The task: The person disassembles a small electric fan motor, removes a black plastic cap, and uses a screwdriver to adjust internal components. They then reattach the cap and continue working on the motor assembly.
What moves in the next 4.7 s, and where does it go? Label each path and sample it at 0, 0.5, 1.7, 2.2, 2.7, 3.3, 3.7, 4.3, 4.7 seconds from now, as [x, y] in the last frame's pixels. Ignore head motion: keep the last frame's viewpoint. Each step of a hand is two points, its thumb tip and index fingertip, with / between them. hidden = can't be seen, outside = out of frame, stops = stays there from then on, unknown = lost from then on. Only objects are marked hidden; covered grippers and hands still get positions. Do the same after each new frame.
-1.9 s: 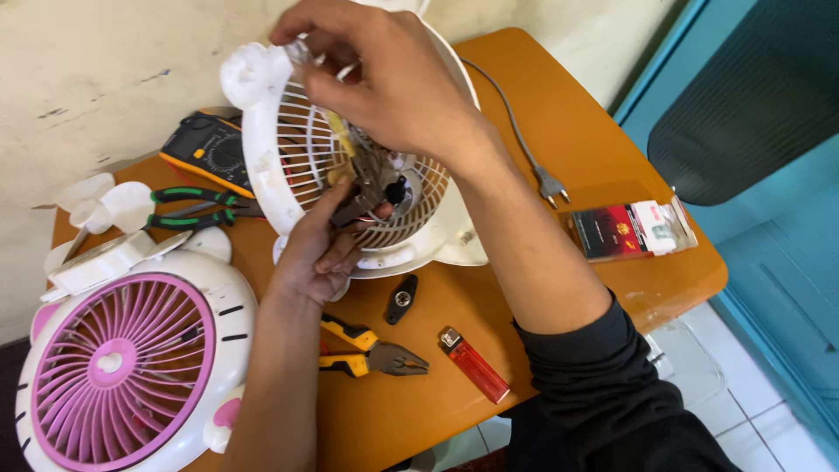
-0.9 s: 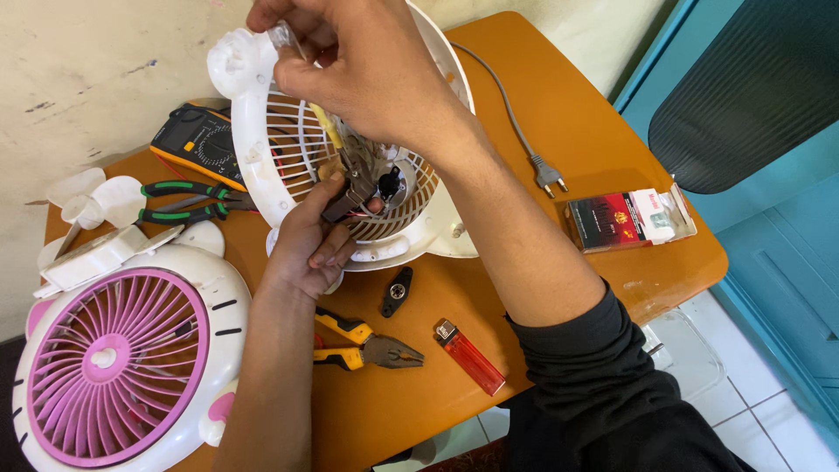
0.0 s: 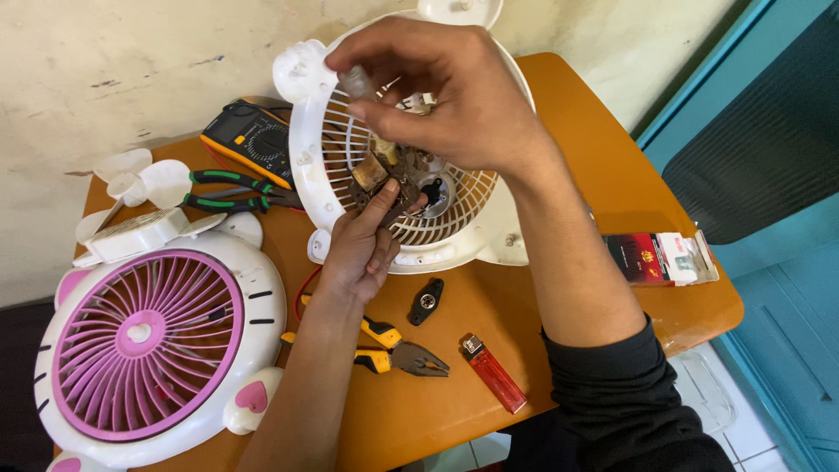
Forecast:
yellow tester screwdriver: [374, 121] hidden [425, 91] [424, 89] [424, 90] [427, 92] [427, 92] [424, 102] hidden
right hand: [351, 112]/[340, 71] [417, 64]/[383, 64] [405, 191]/[415, 171] [414, 187]/[406, 177] [408, 189]/[419, 171] [416, 193]/[408, 182] [411, 188]/[417, 175] [436, 179]/[429, 156] [482, 294]/[470, 281]

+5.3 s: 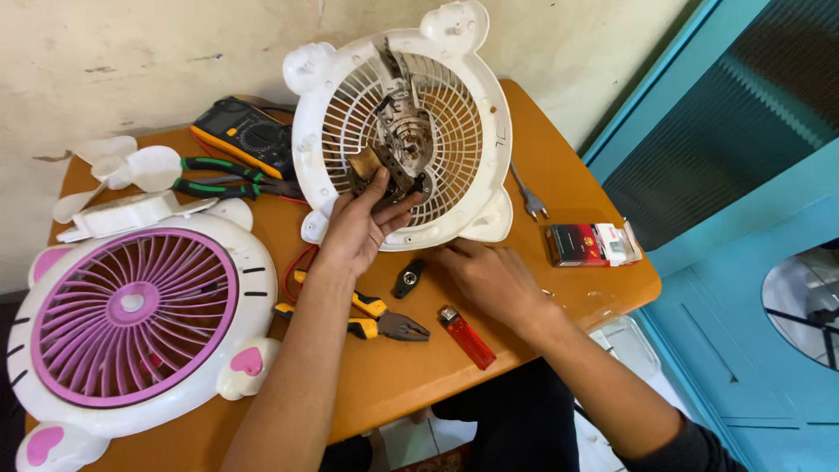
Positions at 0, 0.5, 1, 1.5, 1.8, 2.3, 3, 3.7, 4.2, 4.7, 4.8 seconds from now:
white fan rear grille housing: [401, 139] [410, 138] [407, 138] [408, 138] [408, 141] [408, 146] [423, 137] [429, 132] [433, 133] [447, 130] [447, 130]
small metal fan motor: [381, 176] [388, 175] [389, 179] [388, 176] [390, 180] [399, 181] [417, 186] [419, 182] [422, 188] stops
yellow tester screwdriver: hidden hidden hidden [566, 303] [526, 273] [504, 256] [497, 262] [488, 266] [475, 274] stops
black oval motor cap: [409, 278] [408, 278] [412, 271] [412, 271] [412, 271] [412, 271] [412, 271] [412, 271] [412, 271] [417, 272] [421, 265]
left hand: [380, 174]/[394, 169] [393, 180]/[398, 172] [397, 185]/[400, 176] [392, 177]/[402, 175] [393, 180]/[405, 176] [385, 182]/[409, 173] [374, 171]/[407, 174] [400, 207]/[398, 178] [406, 214]/[389, 177] [393, 309]/[403, 272] [399, 304]/[407, 264]
right hand: [446, 271]/[430, 253] [417, 293]/[412, 260] [438, 286]/[432, 258] [471, 237]/[471, 226] [427, 201]/[440, 183] [426, 195]/[423, 171] [444, 196]/[438, 189] [443, 200]/[436, 192] [442, 205]/[432, 204] stops

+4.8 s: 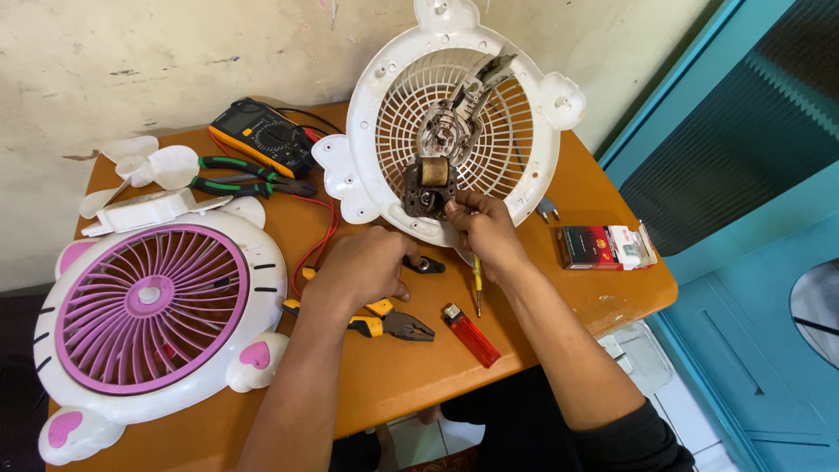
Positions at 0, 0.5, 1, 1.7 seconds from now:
black oval motor cap: [423, 265] [430, 280] [432, 275] [418, 213]
left hand: [401, 303]/[410, 263] [410, 292]/[414, 282] [418, 283]/[423, 269] [404, 214]/[412, 202]

